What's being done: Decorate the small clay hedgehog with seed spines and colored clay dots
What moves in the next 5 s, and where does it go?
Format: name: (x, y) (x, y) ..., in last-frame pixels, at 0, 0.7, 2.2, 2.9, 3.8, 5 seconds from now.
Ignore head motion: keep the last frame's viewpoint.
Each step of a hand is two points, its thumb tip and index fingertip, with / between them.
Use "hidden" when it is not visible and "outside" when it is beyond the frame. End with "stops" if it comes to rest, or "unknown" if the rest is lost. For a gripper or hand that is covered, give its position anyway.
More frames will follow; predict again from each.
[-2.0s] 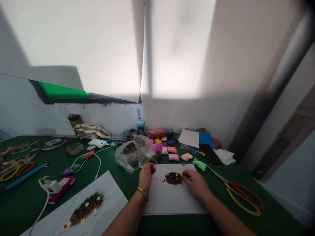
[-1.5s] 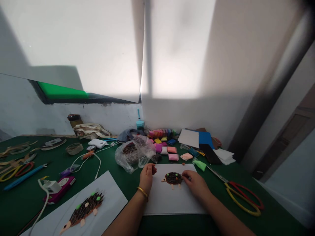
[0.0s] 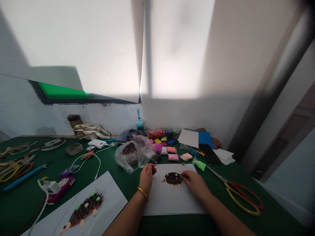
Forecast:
left hand: (151, 164)/(155, 166) (151, 164)/(155, 166) (145, 147)/(143, 142) (150, 158)/(150, 158) (153, 182)/(155, 176) (153, 181)/(155, 176)
right hand: (184, 177)/(181, 177) (183, 178)/(180, 177) (186, 173)/(182, 171) (192, 169)/(188, 167) (187, 166)/(183, 164) (191, 174)/(188, 169)

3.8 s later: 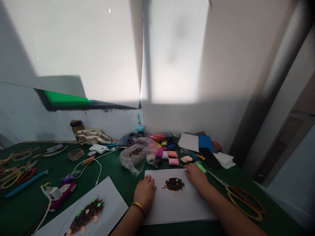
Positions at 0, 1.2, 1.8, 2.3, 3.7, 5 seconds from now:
left hand: (154, 187)/(155, 181) (154, 187)/(155, 181) (154, 186)/(156, 183) (159, 190)/(165, 188) (159, 190)/(167, 185) (156, 189)/(155, 177)
right hand: (187, 171)/(183, 168) (192, 178)/(188, 174) stops

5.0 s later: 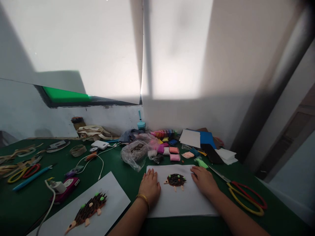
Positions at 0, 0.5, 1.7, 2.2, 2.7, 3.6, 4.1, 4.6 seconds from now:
left hand: (158, 183)/(156, 172) (159, 184)/(159, 173) (161, 184)/(169, 181) (161, 184)/(168, 180) (162, 184)/(167, 182) (161, 181)/(165, 180) stops

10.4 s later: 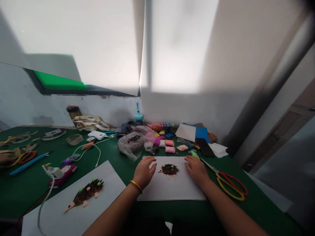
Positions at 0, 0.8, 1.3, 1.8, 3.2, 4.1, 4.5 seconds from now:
left hand: (155, 164)/(157, 161) (155, 169)/(157, 167) (158, 172)/(156, 163) (155, 172)/(160, 170) (155, 171)/(155, 165) stops
right hand: (187, 163)/(185, 159) (186, 164)/(184, 161) (186, 165)/(184, 161) (186, 165)/(184, 161) (186, 164)/(183, 161) (183, 166)/(178, 162) (187, 166)/(184, 159)

